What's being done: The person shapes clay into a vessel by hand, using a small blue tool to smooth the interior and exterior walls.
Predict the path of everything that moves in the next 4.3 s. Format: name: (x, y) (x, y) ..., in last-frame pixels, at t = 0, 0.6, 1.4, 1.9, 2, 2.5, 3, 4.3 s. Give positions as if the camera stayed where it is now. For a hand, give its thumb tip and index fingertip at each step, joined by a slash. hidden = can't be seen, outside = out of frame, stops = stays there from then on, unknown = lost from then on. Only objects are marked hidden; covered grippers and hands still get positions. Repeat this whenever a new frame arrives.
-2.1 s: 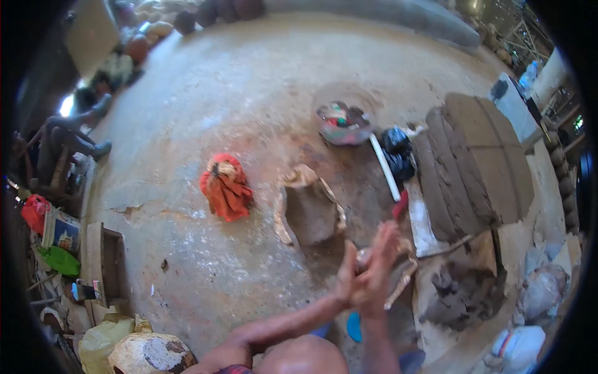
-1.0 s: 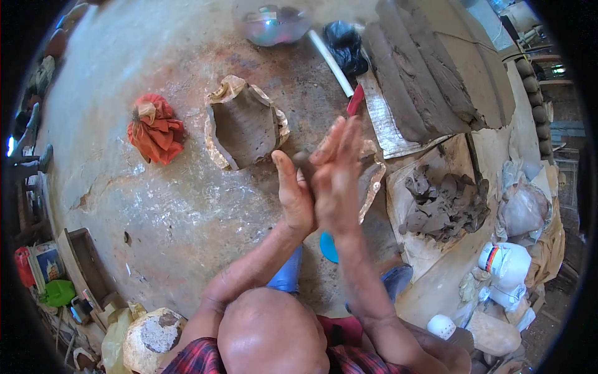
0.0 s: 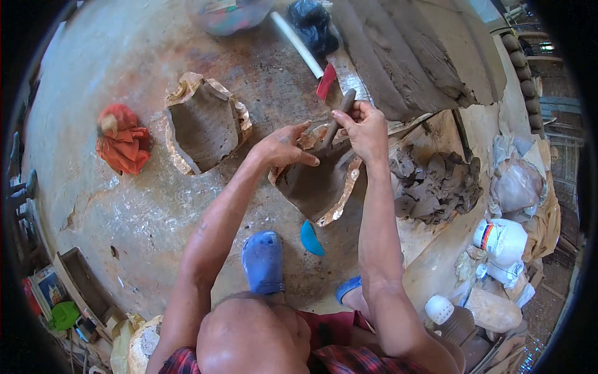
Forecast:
rolled clay coil: (338, 120) (326, 114) (331, 136) (335, 143) (332, 143) hidden hidden hidden
left hand: (315, 164)/(306, 123) (325, 150)/(308, 134) (324, 133)/(319, 134) (325, 134)/(317, 132) (323, 133)/(312, 131) (317, 134)/(306, 136) (322, 139)/(306, 137) (307, 130)/(298, 137)
right hand: (334, 114)/(340, 112) (324, 116)/(332, 108) (342, 142)/(345, 140) (334, 145)/(338, 139) (330, 145)/(334, 141) (349, 123)/(352, 120) (404, 168)/(416, 161) (323, 163)/(330, 138)

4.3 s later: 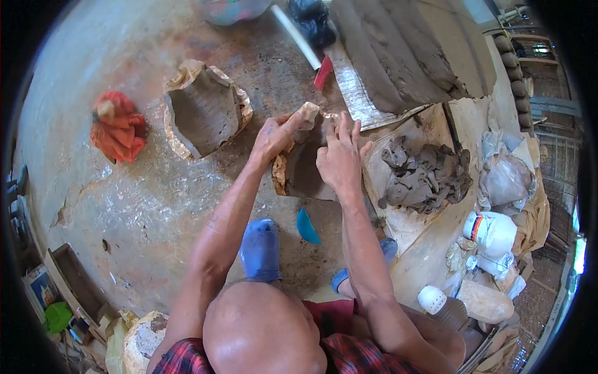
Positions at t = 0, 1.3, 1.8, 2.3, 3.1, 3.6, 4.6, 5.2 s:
narrow clay-lined plaster mold half: (306, 157) (308, 155) (313, 153) (211, 220) (151, 224) stops
wide clay-lined plaster mold half: (206, 110) (206, 110) (206, 110) (206, 110) (230, 131) (282, 156) (291, 161) (290, 156)
left hand: (303, 118)/(293, 125) (285, 121)/(286, 127) (289, 152)/(286, 143) (185, 245)/(195, 240) (125, 232)/(114, 228) (266, 155)/(259, 127) (248, 153)/(245, 141) (256, 152)/(251, 139)
right hand: (318, 150)/(325, 126) (351, 93)/(346, 91) (419, 165)/(422, 159) (290, 112)/(292, 108) (285, 135)/(281, 130) (306, 148)/(322, 123) (265, 147)/(265, 101) (299, 141)/(284, 155)

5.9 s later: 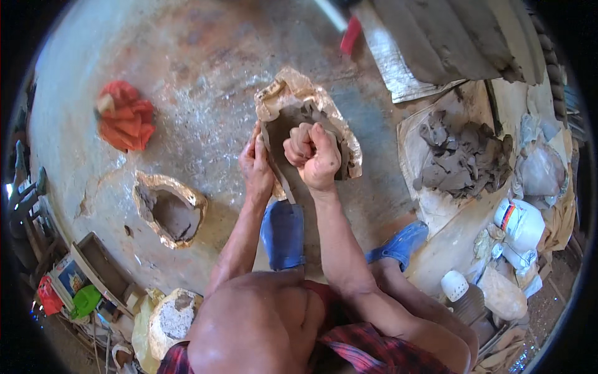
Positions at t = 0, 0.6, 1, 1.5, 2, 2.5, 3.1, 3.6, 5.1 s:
wide clay-lined plaster mold half: (307, 136) (327, 129) (335, 122) (330, 125) (335, 123) (331, 129) (326, 146) (326, 144) (326, 151)
blue plastic scraper: (333, 206) (333, 206) (333, 206) (333, 206) (333, 206) (333, 206) (337, 206) (390, 176) (403, 149)
left hand: (262, 137)/(261, 122) (279, 127)/(278, 115) (298, 116)/(293, 103) (288, 110)/(277, 94) (293, 100)/(285, 87) (296, 109)/(298, 103) (277, 126)/(280, 116) (307, 136)/(288, 115) (326, 129)/(326, 98)
right hand: (312, 122)/(307, 151) (313, 130)/(318, 147) (343, 118)/(346, 133) (331, 65)/(337, 26) (329, 51)/(334, 17) (375, 99)/(367, 108) (347, 205)/(354, 201) (384, 179)/(391, 194) (412, 156)/(409, 148)

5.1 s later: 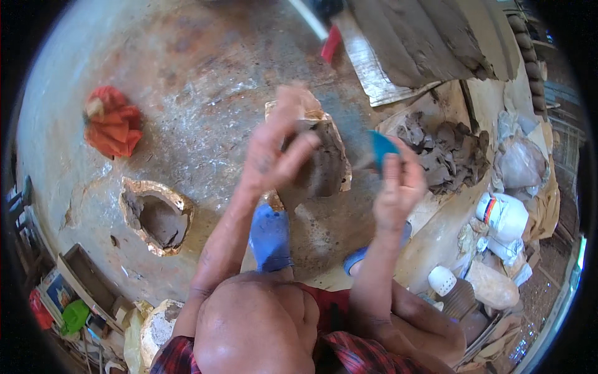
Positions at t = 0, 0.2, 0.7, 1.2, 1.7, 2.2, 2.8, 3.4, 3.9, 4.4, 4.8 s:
wide clay-lined plaster mold half: (311, 154) (311, 154) (298, 162) (302, 161) (305, 162) (300, 158) (300, 158) (303, 160) (269, 144) (273, 142) (271, 139)
blue plastic scraper: (384, 151) (443, 175) (354, 151) (339, 155) (302, 155) (321, 160) (350, 186) (370, 206) stops
thin clay strip: hidden hidden (310, 129) (310, 129) (312, 131) (295, 102) (338, 156) hidden hidden hidden hidden
left hand: (310, 134)/(310, 104) (288, 117)/(284, 100) (284, 152)/(256, 123) (294, 136)/(282, 119) (289, 137)/(280, 121) (272, 106)/(275, 97) (327, 169)/(326, 153) (267, 162)/(249, 144) (231, 143)/(215, 128) (237, 141)/(227, 126) (236, 142)/(223, 128)
right hand: (393, 156)/(390, 149) (447, 176)/(451, 173) (359, 153)/(354, 153) (344, 154)/(336, 156) (305, 148)/(301, 155) (331, 156)/(328, 161) (333, 170)/(343, 144) (406, 146)/(421, 121) (449, 148)/(467, 138) (460, 155)/(473, 152) (469, 161)/(470, 166)

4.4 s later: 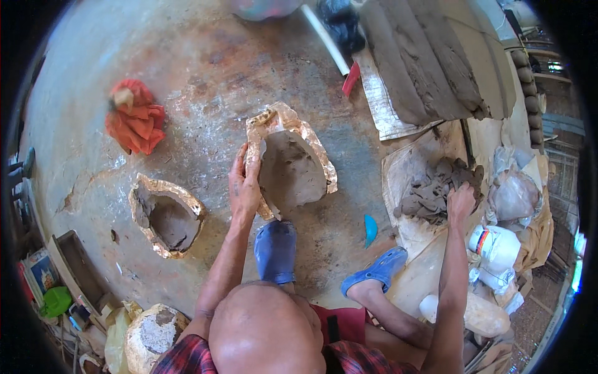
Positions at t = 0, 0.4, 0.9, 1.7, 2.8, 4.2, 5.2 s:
wide clay-lined plaster mold half: (289, 164) (288, 161) (290, 163) (290, 163) (290, 163) (288, 162) (262, 173)
small lump of clay: hidden hidden (458, 195) (375, 197) hidden hidden (347, 178)
left hand: (256, 158)/(246, 143) (254, 159)/(242, 144) (284, 147)/(260, 113) (381, 159)/(391, 162) (239, 127)/(219, 105) (252, 158)/(240, 146) (224, 170)/(218, 158)
right hand: (454, 188)/(466, 185) (461, 193)/(462, 198) (457, 192)/(457, 200) (390, 208)/(398, 178) (368, 185)/(376, 176) (366, 182)/(380, 167) (338, 138)/(363, 109)

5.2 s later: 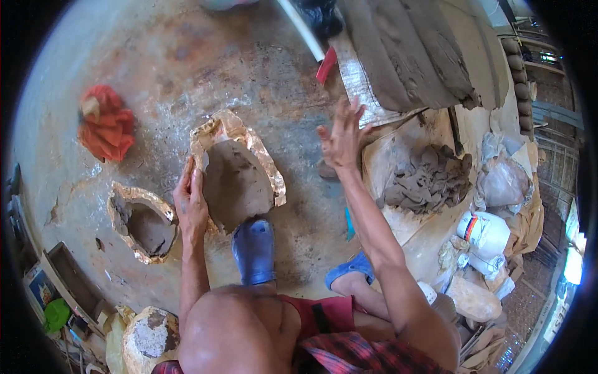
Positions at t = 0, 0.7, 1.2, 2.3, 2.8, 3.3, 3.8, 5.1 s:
wide clay-lined plaster mold half: (236, 171) (244, 168) (282, 162) (276, 165) (276, 166) (278, 167) (268, 171) (290, 163)
small lump of clay: (328, 169) (328, 169) (339, 170) (274, 117) (278, 124) hidden hidden (289, 122)
left hand: (197, 171)/(192, 158) (205, 165)/(198, 152) (250, 152)/(243, 138) (269, 125)/(259, 113) (241, 148)/(239, 136) (244, 149)/(244, 142) (246, 153)/(245, 145) (253, 148)/(253, 141)
right hand: (316, 130)/(343, 98) (317, 137)/(344, 109) (349, 169)/(358, 160) (280, 120)/(288, 111) (311, 85)/(296, 42) (281, 91)/(292, 51) (269, 106)/(284, 67) (282, 118)/(293, 106)

